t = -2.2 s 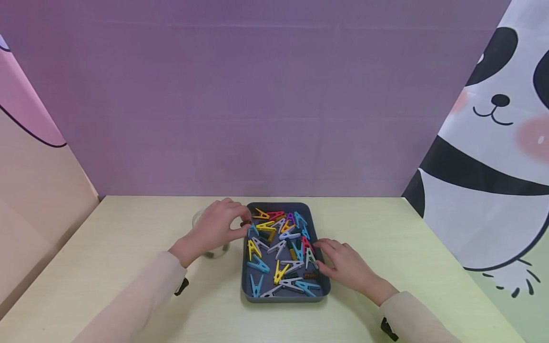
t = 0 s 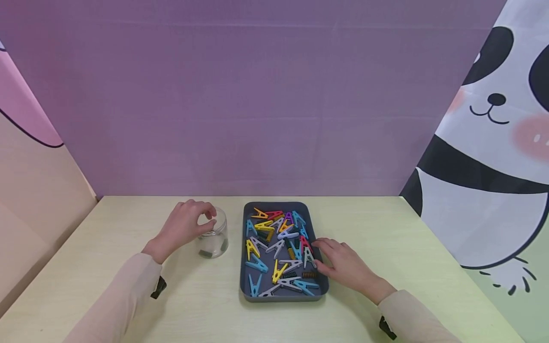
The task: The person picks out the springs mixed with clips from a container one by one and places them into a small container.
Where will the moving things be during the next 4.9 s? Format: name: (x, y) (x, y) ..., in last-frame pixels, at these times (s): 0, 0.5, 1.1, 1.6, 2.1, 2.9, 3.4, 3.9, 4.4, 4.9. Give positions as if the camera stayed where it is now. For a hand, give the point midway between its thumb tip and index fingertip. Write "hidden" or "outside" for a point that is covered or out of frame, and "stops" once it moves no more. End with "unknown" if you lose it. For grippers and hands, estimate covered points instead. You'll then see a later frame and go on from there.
left hand: (227, 218) (236, 218) (258, 230) (272, 245) (287, 261) (300, 271) (301, 271) (302, 274) (302, 273) (301, 269)

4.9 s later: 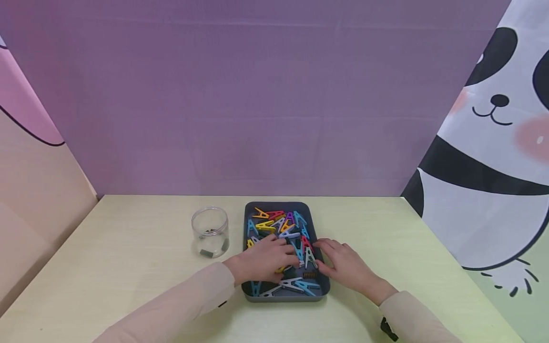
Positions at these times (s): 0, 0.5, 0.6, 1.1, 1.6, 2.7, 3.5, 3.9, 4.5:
black spring: (287, 272) (281, 264) (277, 261) (256, 249) (240, 225) (215, 217) hidden hidden hidden
left hand: (302, 270) (292, 262) (289, 259) (269, 242) (251, 223) (227, 217) (228, 218) (230, 216) (247, 219)

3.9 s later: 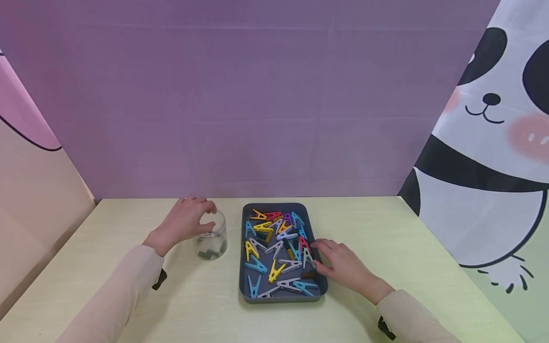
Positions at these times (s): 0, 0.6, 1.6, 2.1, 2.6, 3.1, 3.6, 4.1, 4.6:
left hand: (228, 218) (245, 220) (284, 254) (300, 265) (309, 268) (314, 269) stops

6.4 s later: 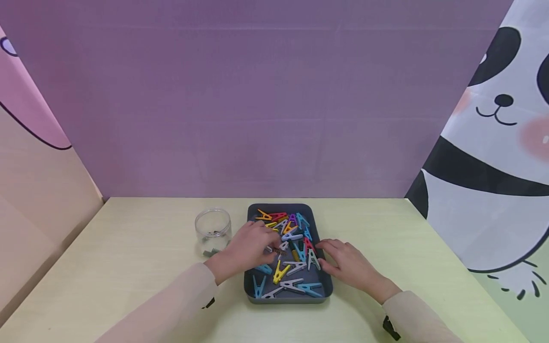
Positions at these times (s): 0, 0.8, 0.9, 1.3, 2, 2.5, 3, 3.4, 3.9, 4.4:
brown spring: (275, 250) (239, 221) (234, 218) (220, 215) (218, 224) (221, 227) hidden hidden hidden hidden
left hand: (287, 249) (247, 220) (242, 218) (229, 216) (230, 222) (231, 222) (232, 221) (240, 218) (262, 224) (281, 240)

